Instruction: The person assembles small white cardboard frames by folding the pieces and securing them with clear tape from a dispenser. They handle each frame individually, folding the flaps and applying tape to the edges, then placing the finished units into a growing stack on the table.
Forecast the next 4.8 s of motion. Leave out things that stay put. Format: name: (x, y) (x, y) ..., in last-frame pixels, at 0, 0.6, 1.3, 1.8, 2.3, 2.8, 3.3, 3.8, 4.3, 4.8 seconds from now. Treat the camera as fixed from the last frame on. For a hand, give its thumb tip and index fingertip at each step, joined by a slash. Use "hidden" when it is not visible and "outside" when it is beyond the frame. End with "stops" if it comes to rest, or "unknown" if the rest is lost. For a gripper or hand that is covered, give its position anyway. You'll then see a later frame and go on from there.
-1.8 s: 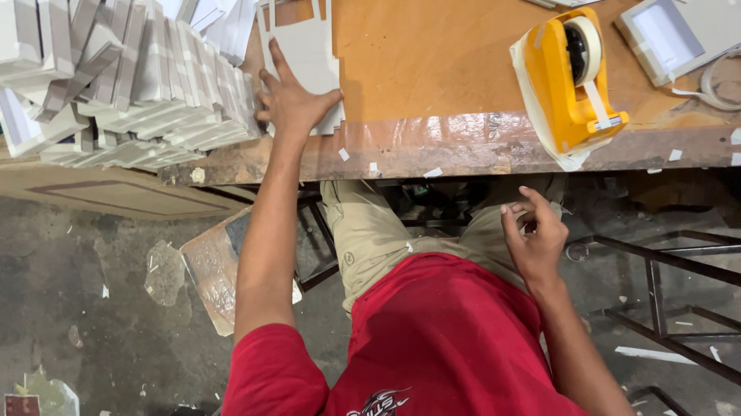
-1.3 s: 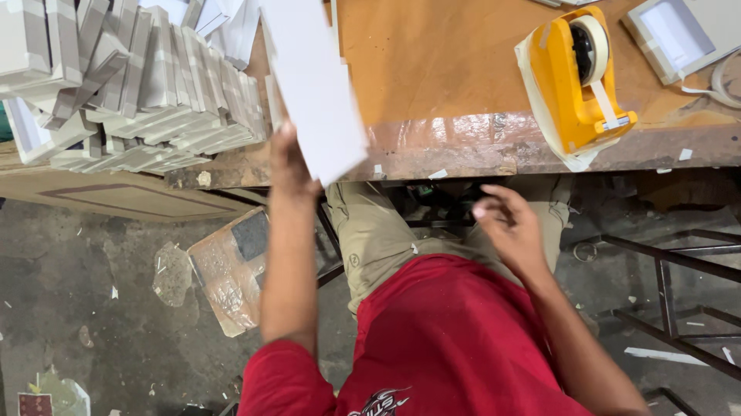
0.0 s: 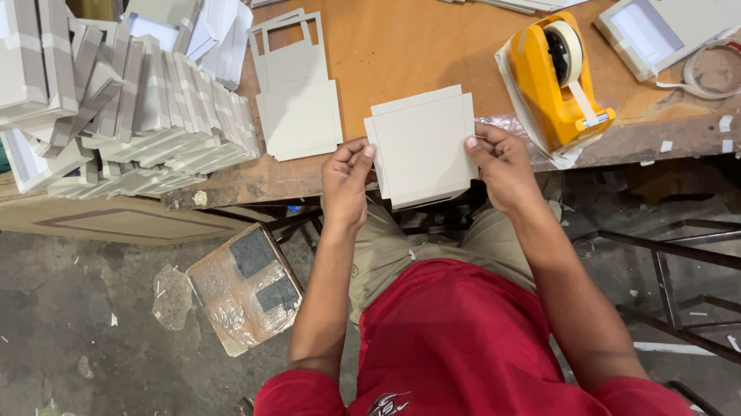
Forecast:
white cardboard frame blank with window: (423, 147) (412, 192) (379, 193) (398, 124) (402, 143) (406, 148) (406, 150) (407, 147) (402, 151) (397, 165)
short piece of tape: hidden hidden hidden hidden hidden hidden (592, 104) (572, 145) (553, 183) (520, 146)
left hand: (370, 148)/(371, 138) (344, 152)/(369, 153) (354, 208)/(358, 197) (456, 188)/(445, 180) (436, 119)/(436, 92) (431, 111)/(432, 111) (432, 112)/(432, 113) (431, 112)/(431, 111) (430, 124)/(435, 116) (437, 163)/(436, 164)
right hand: (468, 142)/(460, 131) (472, 211)/(464, 204) (459, 164)/(456, 148) (451, 153)/(465, 129) (469, 134)/(479, 108) (583, 104)/(589, 101) (596, 100)/(609, 96) (643, 160)/(659, 146) (557, 188)/(557, 181) (521, 155)/(527, 133)

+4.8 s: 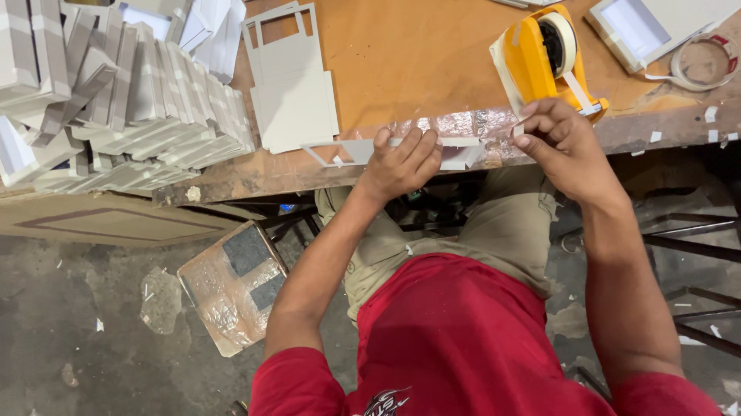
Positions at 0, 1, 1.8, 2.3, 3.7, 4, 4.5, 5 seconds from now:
white cardboard frame blank with window: (395, 153) (391, 152) (391, 153) (387, 154) (423, 180) (438, 184) (446, 174) (447, 176)
short piece of tape: (518, 131) (461, 149) (459, 151) hidden hidden hidden hidden hidden
short piece of tape: hidden hidden hidden hidden hidden hidden (582, 85) (596, 104)
left hand: (434, 150)/(434, 150) (435, 156)/(430, 160) (438, 158)/(433, 161) (425, 149)/(427, 141) (428, 107)/(429, 104) (419, 114)/(422, 107) (400, 118)/(401, 112) (400, 119)/(402, 114)
right hand: (519, 140)/(524, 118) (481, 147)/(473, 105) (477, 146)/(473, 104) (494, 103)/(496, 109) (438, 112)/(439, 105) (443, 110)/(445, 100) (590, 92)/(600, 88) (604, 106)/(640, 97)

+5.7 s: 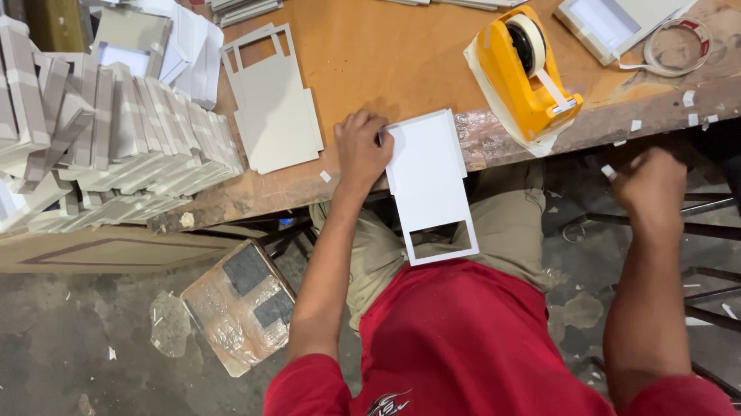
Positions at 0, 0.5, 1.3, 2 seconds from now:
white cardboard frame blank with window: (431, 185) (440, 166) (433, 174) (418, 175)
short piece of tape: (609, 172) (527, 145) (470, 172) (464, 175)
left hand: (387, 134)/(387, 123) (438, 129)/(435, 125) (445, 169)/(435, 179) (442, 170)/(435, 182)
right hand: (614, 174)/(633, 171) (535, 143)/(543, 131) (489, 170)/(491, 144) (476, 175)/(483, 146)

